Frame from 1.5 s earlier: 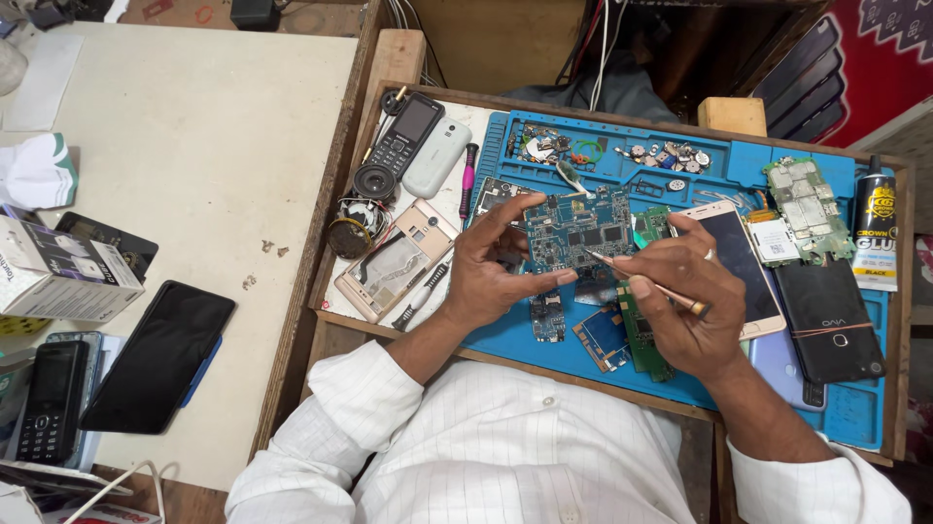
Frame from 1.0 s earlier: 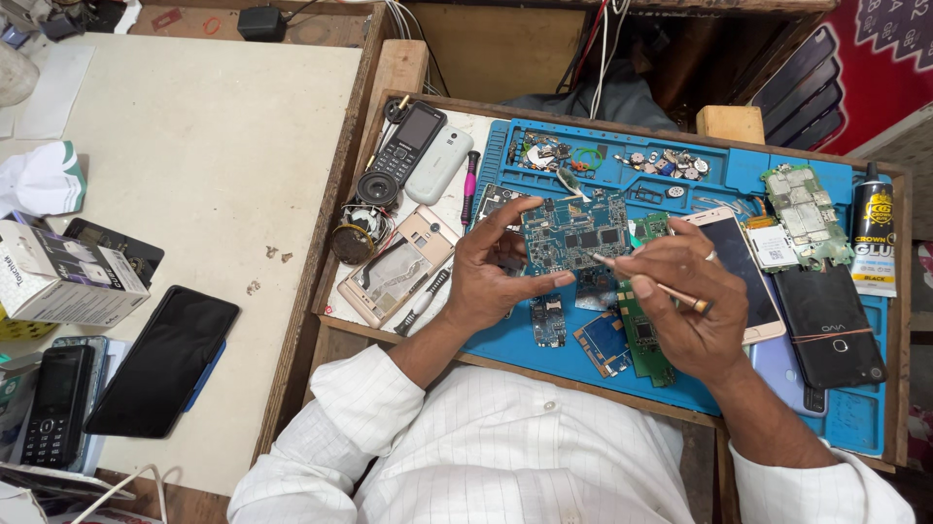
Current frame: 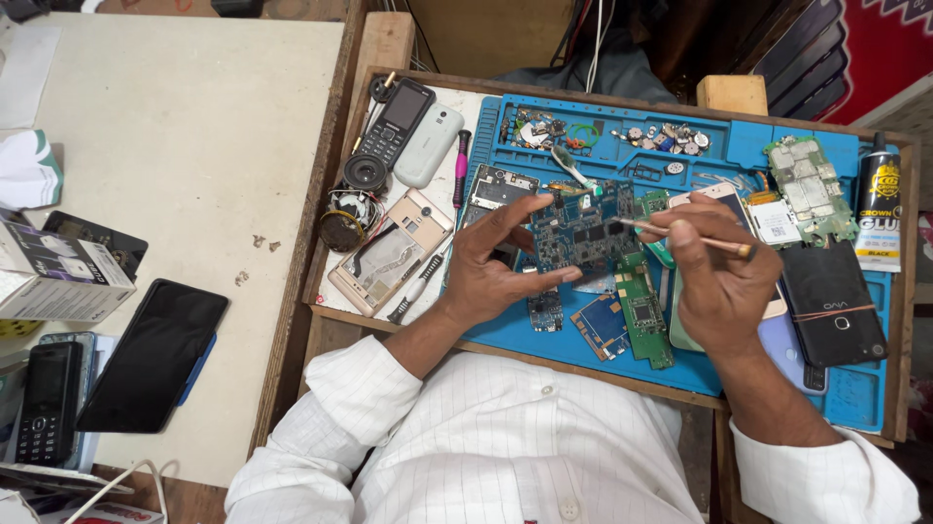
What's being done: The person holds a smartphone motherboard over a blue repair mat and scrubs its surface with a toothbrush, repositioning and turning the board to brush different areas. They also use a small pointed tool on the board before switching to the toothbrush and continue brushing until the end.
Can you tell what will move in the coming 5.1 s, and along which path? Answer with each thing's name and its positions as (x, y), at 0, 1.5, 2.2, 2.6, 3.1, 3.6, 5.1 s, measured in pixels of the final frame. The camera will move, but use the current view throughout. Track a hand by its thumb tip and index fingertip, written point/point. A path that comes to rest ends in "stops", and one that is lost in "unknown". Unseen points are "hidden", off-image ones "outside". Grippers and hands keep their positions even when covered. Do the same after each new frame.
large blue circuit board: (585, 229) (588, 247) (583, 266) (578, 285) (570, 298) (583, 286) (604, 273)
copper precision screwdriver: (687, 237) (683, 233) (676, 249) (667, 262) (661, 274) (682, 275) (705, 294)
left hand: (571, 283)/(550, 198) (563, 293)/(563, 196) (543, 304)/(549, 211) (547, 339)/(558, 226) (549, 354)/(554, 243) (550, 324)/(546, 230) (538, 279)/(535, 253)
right hand: (677, 230)/(660, 224) (616, 314)/(663, 208) (612, 334)/(659, 221) (609, 346)/(650, 235) (602, 361)/(641, 252) (609, 349)/(663, 250) (599, 348)/(678, 273)

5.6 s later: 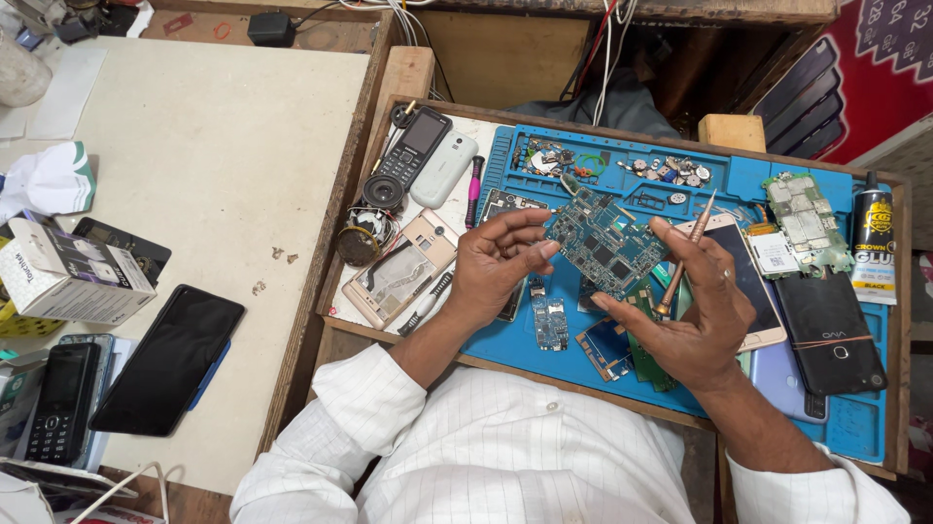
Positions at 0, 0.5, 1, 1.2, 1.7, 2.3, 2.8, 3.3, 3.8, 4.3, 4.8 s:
large blue circuit board: (604, 245) (605, 147) (609, 141) (611, 143) (621, 142) (622, 137) (623, 136) (633, 101) (640, 24) (616, 85) (600, 132)
copper precision screwdriver: (687, 255) (698, 139) (709, 133) (711, 135) (723, 135) (728, 127) (724, 127) (757, 76) outside (750, 53) (706, 112)
left hand: (546, 233)/(545, 202) (553, 167)/(554, 130) (560, 164)/(560, 120) (560, 168)/(560, 122) (555, 169)/(554, 133) (555, 164)/(552, 134) (551, 162)/(554, 140) (555, 134)/(558, 97) (542, 58)/(551, 18) (544, 113)/(553, 73) (552, 168)/(551, 94)
right hand: (599, 301)/(664, 232) (606, 210)/(678, 115) (613, 206)/(687, 109) (615, 210)/(687, 112) (619, 206)/(699, 107) (619, 203)/(702, 98) (614, 206)/(697, 100) (627, 174)/(730, 43) (644, 118)/outside (617, 168)/(714, 23) (608, 201)/(680, 87)

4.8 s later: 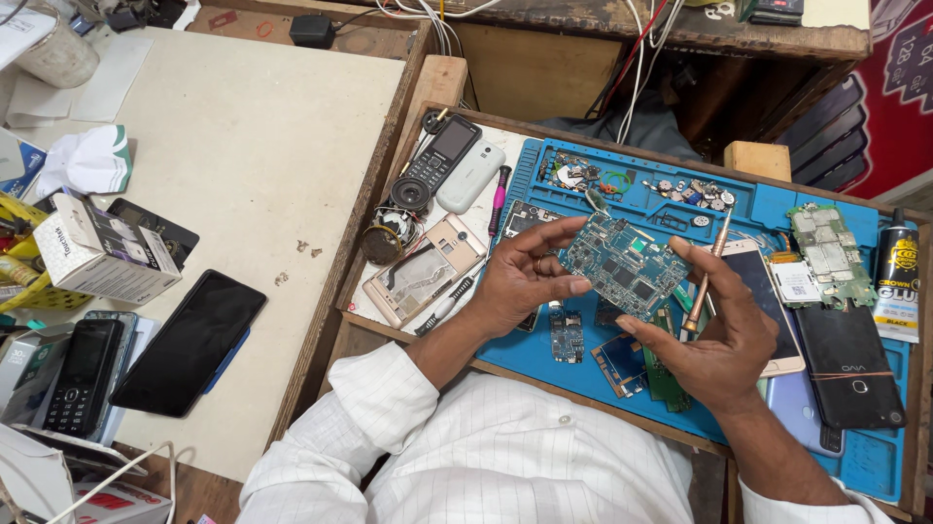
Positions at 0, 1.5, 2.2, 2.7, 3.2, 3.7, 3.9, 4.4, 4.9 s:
large blue circuit board: (624, 266) (622, 267) (626, 254) (642, 248) stops
copper precision screwdriver: (709, 272) (707, 265) (723, 254) (740, 267) (745, 265) (753, 267) (753, 268) (745, 254) (742, 265)
left hand: (582, 287)/(585, 222) (589, 299)/(586, 213) (583, 284)/(578, 216) (586, 278)/(575, 227) (569, 251)/(576, 228) (568, 247)/(573, 229) (567, 248)/(573, 230) (564, 251)/(571, 238) (570, 258)/(578, 232)
right hand: (626, 323)/(689, 251) (635, 324)/(692, 240) (631, 320)/(701, 230) (631, 318)/(713, 240) (633, 318)/(720, 240) (639, 318)/(731, 240) (638, 319)/(732, 239) (644, 310)/(723, 231) (640, 316)/(726, 239)

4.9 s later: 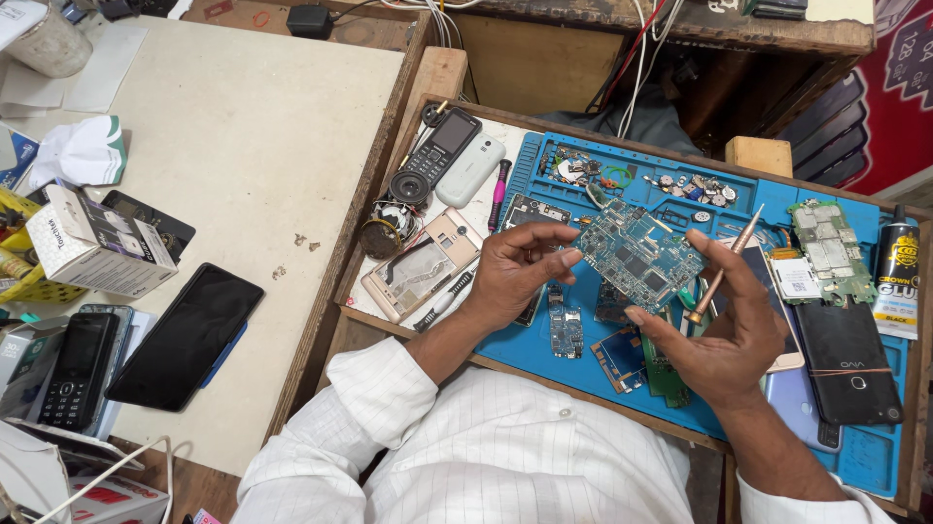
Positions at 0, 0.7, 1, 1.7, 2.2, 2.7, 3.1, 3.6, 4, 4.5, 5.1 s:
large blue circuit board: (639, 255) (633, 267) (616, 281) (599, 304) (586, 299) (580, 304) (560, 282) (566, 298) (560, 286) (567, 296) (576, 313)
copper precision screwdriver: (726, 265) (716, 263) (681, 286) (650, 287) (641, 291) (643, 294) (657, 323) (625, 324) (633, 331) (652, 333) (649, 351)
left hand: (570, 259)/(577, 235) (561, 283)/(560, 267) (555, 293)/(558, 259) (579, 347)/(595, 268) (579, 317)/(581, 282) (585, 342)/(588, 273) (575, 312)/(560, 254) (575, 330)/(569, 271) (573, 317)/(562, 261) (582, 323)/(571, 272) (590, 336)/(580, 290)
right hand: (634, 312)/(711, 242) (643, 327)/(697, 252) (627, 333)/(676, 265) (624, 321)/(637, 260) (615, 311)/(625, 273) (629, 306)/(634, 274) (656, 321)/(642, 310) (618, 323)/(615, 306) (624, 327)/(618, 317) (642, 334)/(638, 320) (641, 348)/(641, 333)

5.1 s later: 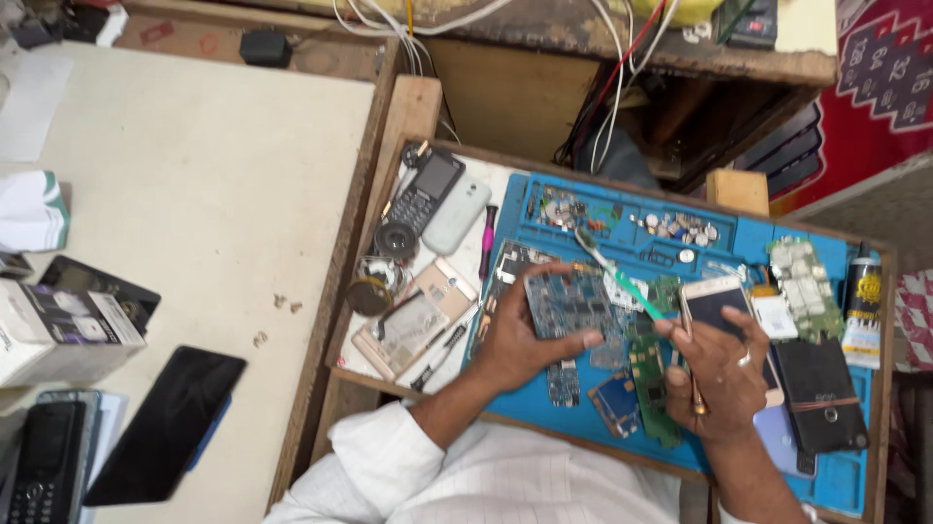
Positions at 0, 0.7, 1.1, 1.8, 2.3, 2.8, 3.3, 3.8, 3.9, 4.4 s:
large blue circuit board: (569, 304) (571, 315) (573, 318) (546, 297) (549, 289) (559, 305) (554, 301) (552, 301) (552, 302) (556, 291)
copper precision screwdriver: (690, 360) (821, 364) (895, 367) (775, 348) (667, 330) (633, 345) (638, 350) (642, 352) (642, 349) (642, 339)
left hand: (593, 340)/(572, 269) (589, 352)/(574, 278) (588, 358)/(574, 280) (570, 333)/(544, 263) (573, 323)/(546, 253) (575, 347)/(562, 270) (571, 342)/(555, 268) (571, 344)/(557, 269) (571, 344)/(557, 270) (576, 333)/(558, 258)

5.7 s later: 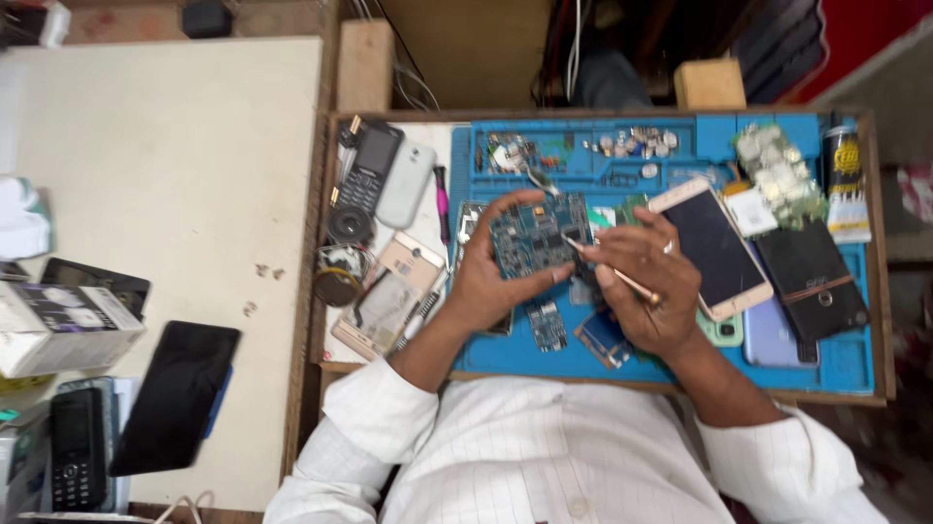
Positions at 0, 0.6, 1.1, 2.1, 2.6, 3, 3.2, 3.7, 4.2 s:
large blue circuit board: (541, 236) (539, 234) (541, 237) (549, 258) (554, 261) (570, 247) (567, 246) (524, 227) (487, 200)
copper precision screwdriver: (614, 271) (623, 262) (634, 257) (615, 248) (620, 238) (639, 233) (637, 236) (657, 229) (584, 300)
left hand: (563, 276)/(539, 196) (562, 274)/(541, 195) (560, 280)/(541, 200) (554, 309)/(555, 221) (554, 309)/(552, 216) (553, 286)/(536, 199) (554, 285)/(536, 198) (534, 268)/(489, 194) (500, 231)/(446, 189)
right hand: (601, 268)/(591, 252) (610, 257)/(598, 247) (621, 250)/(611, 235) (573, 304)/(595, 223) (574, 304)/(606, 216) (581, 292)/(623, 209) (577, 292)/(624, 211) (602, 280)/(649, 201) (594, 311)/(571, 292)

